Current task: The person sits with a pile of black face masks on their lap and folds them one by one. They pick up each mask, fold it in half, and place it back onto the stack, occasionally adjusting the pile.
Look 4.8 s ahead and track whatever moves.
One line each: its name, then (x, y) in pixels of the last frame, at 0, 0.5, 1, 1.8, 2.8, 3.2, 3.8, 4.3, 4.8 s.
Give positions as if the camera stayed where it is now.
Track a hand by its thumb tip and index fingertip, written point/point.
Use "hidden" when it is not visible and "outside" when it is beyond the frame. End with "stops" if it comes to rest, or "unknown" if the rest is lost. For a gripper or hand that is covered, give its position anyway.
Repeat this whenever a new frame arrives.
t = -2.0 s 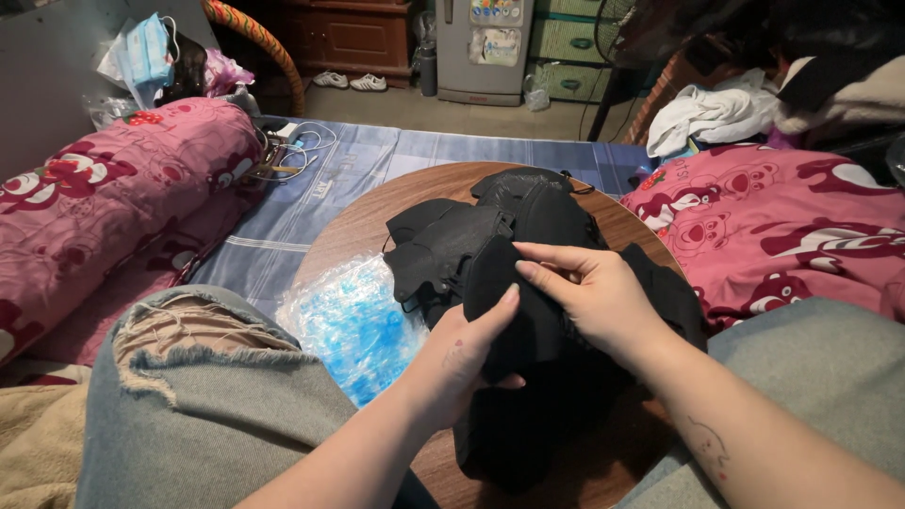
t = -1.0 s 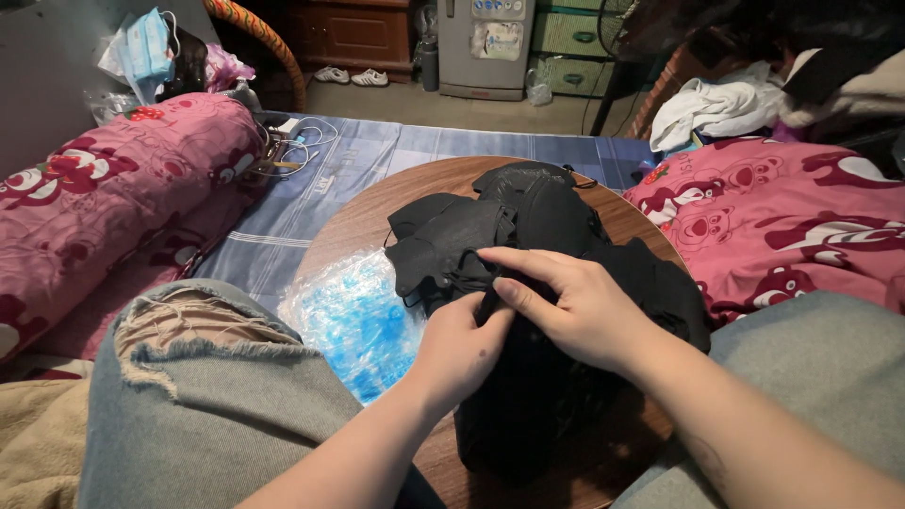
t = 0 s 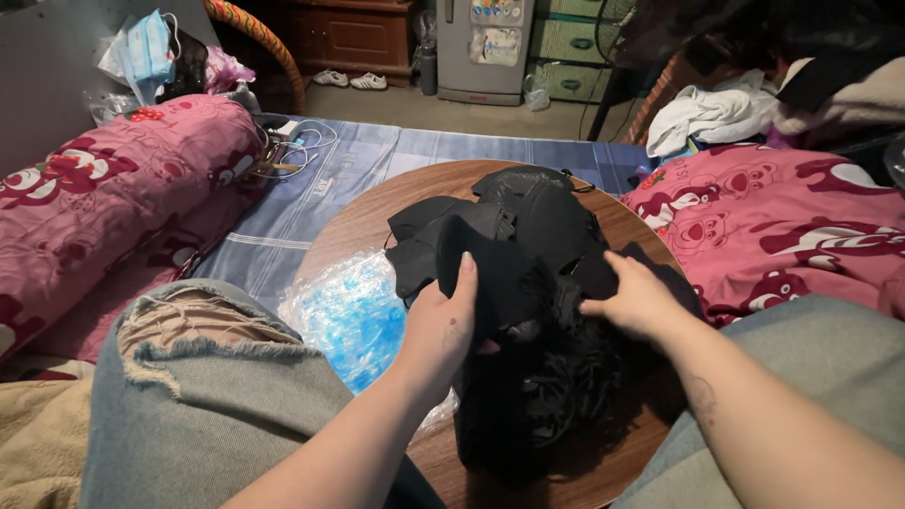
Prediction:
stack of black face masks: (489, 280) (491, 284) (491, 286) (494, 291) (503, 302) (511, 297) (508, 310) (492, 276) (485, 282)
black face mask: (597, 277) (598, 277) (598, 272) (579, 240) (517, 292) hidden hidden hidden hidden
left hand: (469, 248)/(484, 285) (471, 255)/(492, 294) (478, 261)/(492, 298) (483, 251)/(490, 294) (480, 243)/(532, 300) (519, 272)/(535, 311) (534, 288)/(525, 324) (472, 256)/(493, 301) (465, 255)/(478, 290)
right hand: (574, 302)/(610, 253) (581, 289)/(608, 257) (578, 274)/(607, 262) (607, 203)/(606, 215) (531, 255)/(524, 229) (530, 255)/(523, 223) (506, 275)/(485, 244) (547, 268)/(542, 238) (583, 289)/(625, 249)

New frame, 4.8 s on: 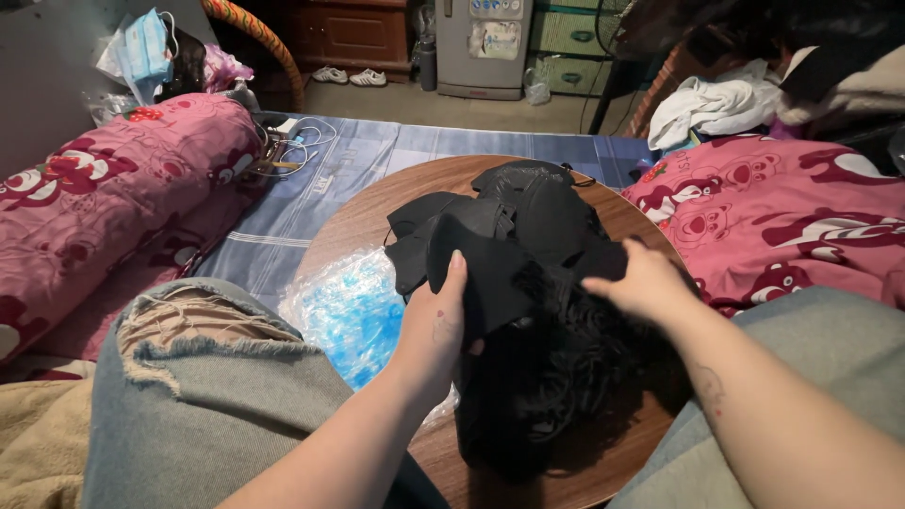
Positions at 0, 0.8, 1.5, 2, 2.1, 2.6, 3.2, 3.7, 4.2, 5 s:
stack of black face masks: (484, 277) (483, 280) (484, 283) (487, 284) (492, 286) (493, 295) (510, 290) (508, 295) (482, 277) (495, 283)
black face mask: (602, 263) (604, 268) (614, 267) (619, 222) (593, 222) (510, 288) hidden hidden hidden hidden
left hand: (463, 251)/(477, 285) (460, 254)/(480, 291) (464, 250)/(478, 287) (466, 254)/(493, 282) (475, 252)/(496, 286) (442, 231)/(514, 278) (524, 277)/(526, 302) (506, 268)/(512, 303) (472, 246)/(485, 282) (488, 252)/(493, 289)
right hand: (583, 283)/(625, 242) (583, 276)/(612, 254) (612, 275)/(610, 255) (641, 182)/(642, 188) (627, 188)/(623, 191) (522, 257)/(524, 234) (529, 258)/(518, 229) (532, 307)/(521, 259) (578, 288)/(614, 240) (617, 261)/(621, 253)

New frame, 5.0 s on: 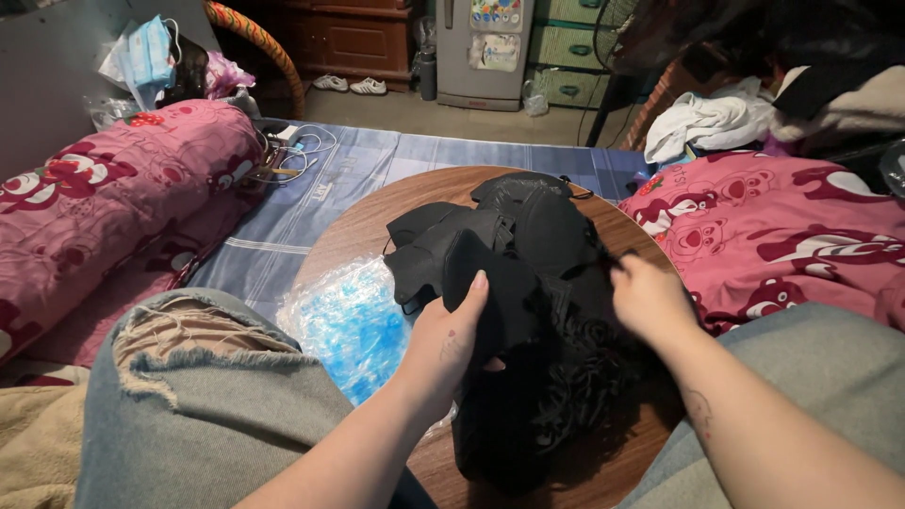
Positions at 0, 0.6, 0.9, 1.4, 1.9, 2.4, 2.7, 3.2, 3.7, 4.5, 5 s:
stack of black face masks: (495, 294) (491, 297) (485, 299) (512, 306) (509, 307) (507, 319) (509, 309) (486, 281) stops
black face mask: (611, 280) (578, 245) (517, 289) (516, 303) hidden hidden hidden hidden hidden hidden hidden
black face mask: hidden hidden hidden hidden hidden hidden hidden hidden (604, 279) (619, 273) (620, 258)
left hand: (489, 264)/(492, 300) (485, 265)/(493, 302) (464, 246)/(517, 299) (516, 275)/(531, 311) (541, 305)/(539, 326) (533, 307)/(524, 339) (510, 285)/(516, 334) (460, 253)/(489, 310) (471, 253)/(500, 311) (475, 253)/(507, 310) (471, 256)/(510, 308)
right hand: (615, 273)/(618, 265) (614, 219)/(616, 209) (538, 257)/(546, 244) (526, 271)/(530, 260) (522, 263)/(509, 255) (501, 287)/(481, 259) (511, 285)/(502, 230) (567, 270)/(580, 249) (593, 299)/(635, 254) (618, 264)/(643, 246) (649, 230)/(669, 217)

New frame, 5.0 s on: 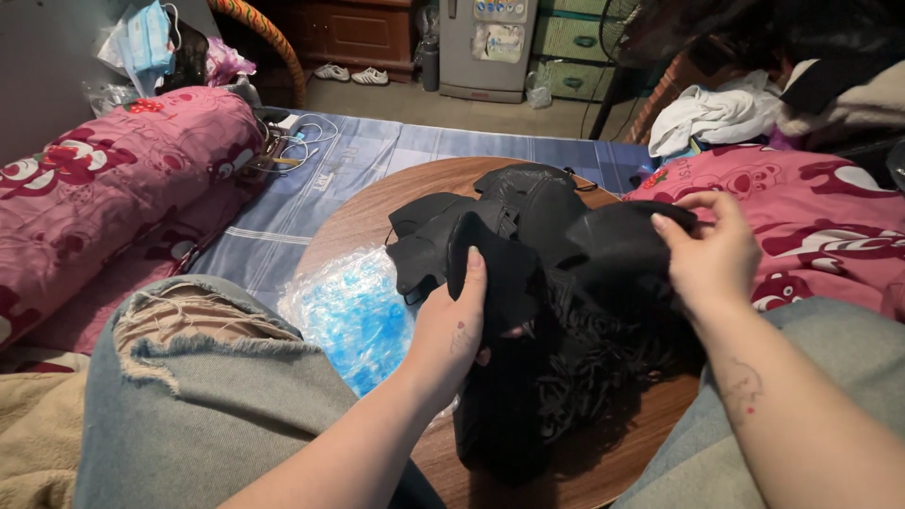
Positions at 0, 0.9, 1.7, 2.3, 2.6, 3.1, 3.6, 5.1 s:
stack of black face masks: (495, 277) (481, 271) (484, 284) (513, 296) (516, 295) (517, 296) (512, 302) (489, 283)
black face mask: (625, 252) (583, 296) (549, 260) (520, 292) (521, 292) hidden hidden hidden
left hand: (476, 247)/(515, 300) (466, 253)/(506, 290) (485, 244)/(532, 294) (540, 279)/(547, 310) (535, 286)/(541, 315) (539, 293)/(532, 333) (516, 281)/(517, 331) (474, 243)/(493, 294)
right hand: (656, 223)/(676, 210) (495, 293)/(492, 288) (572, 220)/(576, 212) (535, 256)/(527, 242) (533, 258)/(524, 243) (550, 241)/(508, 208) (514, 277)/(499, 214) (610, 204)/(615, 194)

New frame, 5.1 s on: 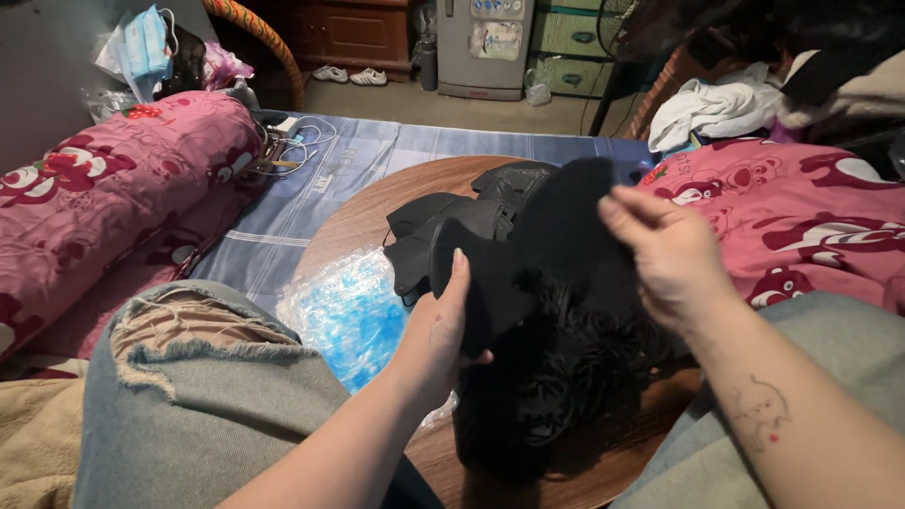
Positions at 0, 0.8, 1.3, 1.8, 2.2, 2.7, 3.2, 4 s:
stack of black face masks: (484, 283) (507, 296) (510, 294) (510, 296) (514, 297) (515, 291) (535, 273) (544, 279)
black face mask: (571, 233) (516, 294) (516, 291) hidden hidden hidden hidden hidden
left hand: (467, 242)/(488, 293) (504, 251)/(530, 299) (528, 272)/(526, 299) (539, 285)/(533, 320) (526, 272)/(518, 318) (530, 273)/(520, 323) (382, 276)/(343, 301) (339, 301)/(312, 312)
right hand: (605, 201)/(610, 191) (527, 253)/(525, 236) (529, 256)/(527, 243) (534, 254)/(512, 229) (527, 284)/(521, 231) (546, 279)/(527, 248) (548, 239)/(543, 260) (545, 248)/(542, 262)

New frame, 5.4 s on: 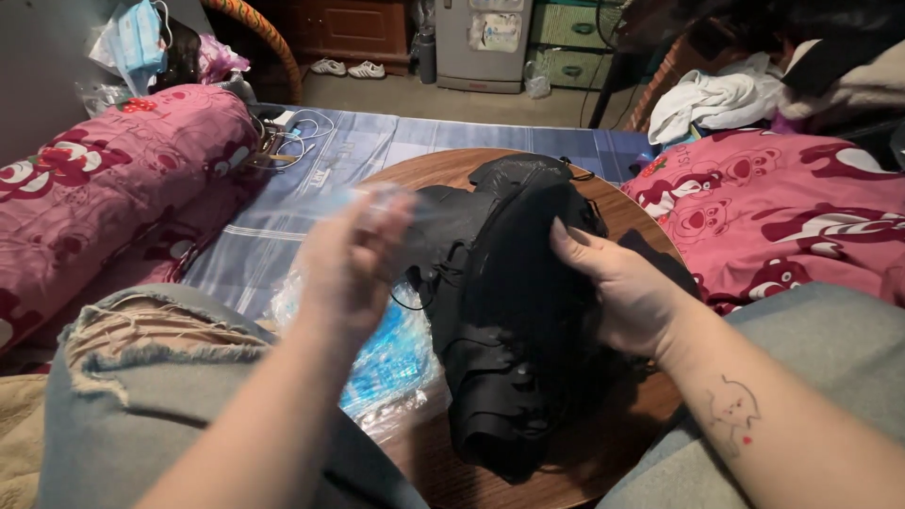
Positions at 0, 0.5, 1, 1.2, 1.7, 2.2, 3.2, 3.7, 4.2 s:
stack of black face masks: (526, 266) (559, 261) (584, 315) (587, 330) (560, 246) (535, 307) (564, 319) (565, 333) hidden
clear plastic bag: (379, 219) (485, 262) (518, 337) (523, 355) (466, 179) (484, 240) (485, 231) (507, 248) (512, 264)
left hand: (386, 205)/(391, 209) (504, 329)/(523, 310) (459, 245)/(491, 283) (472, 260)/(495, 295) (426, 214)/(450, 200) (487, 273)/(503, 259) (536, 299)/(550, 257) (555, 311)/(571, 275) (585, 353)/(600, 311)
right hand: (545, 219)/(514, 234) (571, 222)/(557, 241) (567, 278)/(557, 293) (566, 302)/(555, 312) (570, 232)/(563, 226) (529, 287)/(508, 260) (545, 245)/(545, 247) (519, 270)/(518, 253) (546, 256)/(524, 256)

